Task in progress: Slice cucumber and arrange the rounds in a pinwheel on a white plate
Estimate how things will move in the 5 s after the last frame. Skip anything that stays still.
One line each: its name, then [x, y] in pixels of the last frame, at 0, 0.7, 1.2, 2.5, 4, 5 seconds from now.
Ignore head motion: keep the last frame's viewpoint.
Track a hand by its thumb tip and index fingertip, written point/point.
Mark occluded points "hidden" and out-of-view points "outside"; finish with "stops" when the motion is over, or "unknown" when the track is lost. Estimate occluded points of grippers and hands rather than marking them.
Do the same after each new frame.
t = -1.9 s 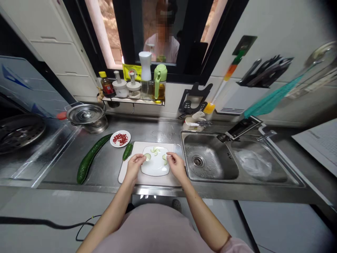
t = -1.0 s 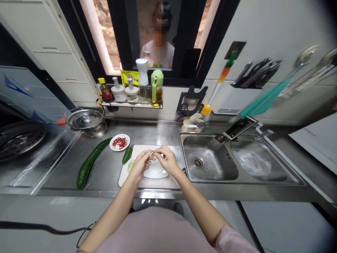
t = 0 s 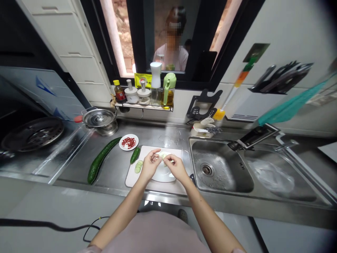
thin cucumber slice: [162, 156] [163, 157] [167, 159] [170, 164] stops
left hand: [163, 158]/[160, 150] [163, 159]/[161, 153] [167, 160]/[163, 157] [167, 166]/[167, 164] [170, 164]/[169, 164] [168, 162]/[167, 163]
right hand: [164, 159]/[164, 162] [165, 161]/[165, 163] [169, 159]/[170, 160] [173, 163]/[172, 163] [177, 164]/[177, 164] [181, 160]/[180, 160]

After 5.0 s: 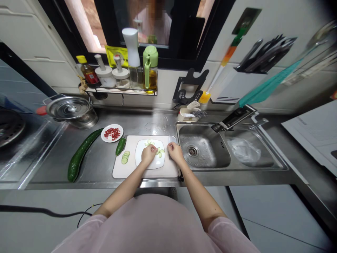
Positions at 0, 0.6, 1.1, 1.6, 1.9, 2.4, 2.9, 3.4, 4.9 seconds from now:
thin cucumber slice: [124, 160] [124, 160] [124, 160] [124, 160] [123, 159] [124, 159] [123, 158] [146, 149] [147, 146]
left hand: [156, 149]/[155, 150] [150, 158]/[150, 159] [132, 166]/[132, 167] [122, 163]/[121, 161] [123, 162]/[120, 161] [124, 160]/[121, 161] [124, 160]/[123, 160] [144, 147]/[143, 146] [147, 142]/[144, 137]
right hand: [169, 146]/[168, 146] [175, 150]/[174, 150] [173, 150]/[173, 150] [173, 152]/[173, 152] [173, 153]/[173, 153] [173, 154]/[172, 154] [172, 155]/[172, 155] [152, 147]/[151, 145] [149, 146]/[149, 149]

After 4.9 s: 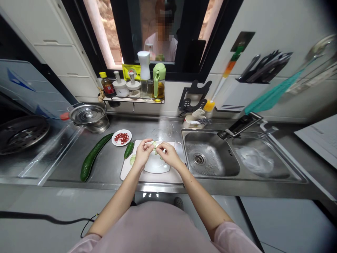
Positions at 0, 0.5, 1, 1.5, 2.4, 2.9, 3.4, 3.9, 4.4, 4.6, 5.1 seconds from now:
thin cucumber slice: [155, 148] [155, 147] [155, 160] [155, 163] [154, 164] stops
left hand: [155, 145]/[152, 140] [155, 146]/[154, 142] [155, 160]/[154, 156] [152, 164]/[154, 160] [152, 165]/[153, 162] [152, 165]/[154, 162] [152, 165]/[154, 162] [153, 165]/[154, 162] [150, 161]/[151, 158] [139, 161]/[139, 157] [133, 162]/[130, 161]
right hand: [157, 149]/[157, 152] [157, 149]/[157, 152] [157, 162]/[157, 164] [157, 166]/[157, 167] [156, 168]/[156, 167] [156, 168]/[156, 168] [156, 168]/[156, 168] [157, 168]/[157, 168] [158, 166]/[157, 166] [160, 165]/[158, 164] [161, 164]/[159, 164]

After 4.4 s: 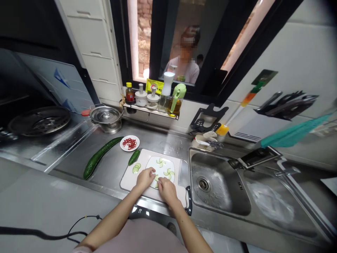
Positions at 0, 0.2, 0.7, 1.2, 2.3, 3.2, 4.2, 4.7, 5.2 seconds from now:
thin cucumber slice: [135, 169] [135, 169] [135, 169] [135, 169] [155, 166] [161, 164] [160, 164] [155, 175] [155, 178]
left hand: [153, 174]/[154, 172] [142, 171]/[143, 167] [135, 171]/[132, 169] [135, 171]/[132, 170] [155, 167]/[154, 163] [161, 162]/[159, 157] [159, 163]/[158, 158] [153, 174]/[152, 172] [152, 179]/[152, 177]
right hand: [160, 182]/[158, 181] [162, 180]/[160, 179] [164, 180]/[161, 180] [165, 181]/[161, 181] [157, 167]/[156, 166] [164, 165]/[164, 167] [162, 165]/[162, 168] [158, 174]/[160, 175] [157, 179]/[159, 178]

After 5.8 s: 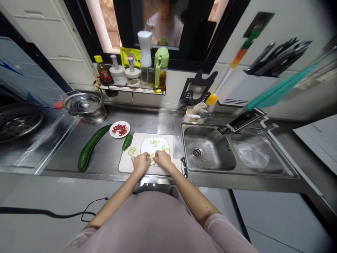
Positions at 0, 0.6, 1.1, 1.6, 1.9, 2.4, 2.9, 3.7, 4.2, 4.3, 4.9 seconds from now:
left hand: [149, 158]/[149, 158] [149, 159]/[150, 157] [151, 158]/[151, 158] [151, 157]/[151, 157] [152, 157]/[151, 157] [152, 157]/[150, 158] [151, 155]/[150, 156] [128, 152]/[127, 153] [132, 153]/[129, 152] [132, 153]/[128, 151] [133, 150]/[131, 150]
right hand: [155, 157]/[156, 157] [154, 158]/[156, 156] [155, 157]/[156, 155] [158, 155]/[159, 155] [158, 157]/[159, 155] [158, 157]/[160, 155] [161, 151]/[163, 153] [183, 151]/[184, 155] [181, 152]/[182, 156] stops

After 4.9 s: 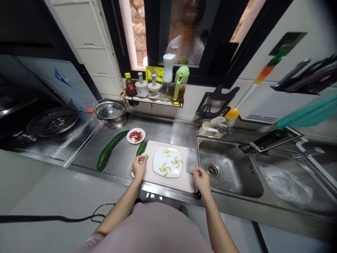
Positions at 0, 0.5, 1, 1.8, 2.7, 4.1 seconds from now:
thin cucumber slice: [143, 157] [165, 152] [166, 149] [163, 150] [157, 155] [158, 155]
left hand: [146, 157]/[144, 157] [163, 151]/[162, 148] [164, 146]/[164, 146] [162, 149]/[161, 146] unknown
right hand: [192, 167]/[193, 172] [172, 152]/[170, 149] [170, 150]/[168, 151] [165, 154]/[163, 154] [159, 158]/[158, 159] [162, 160]/[161, 159]

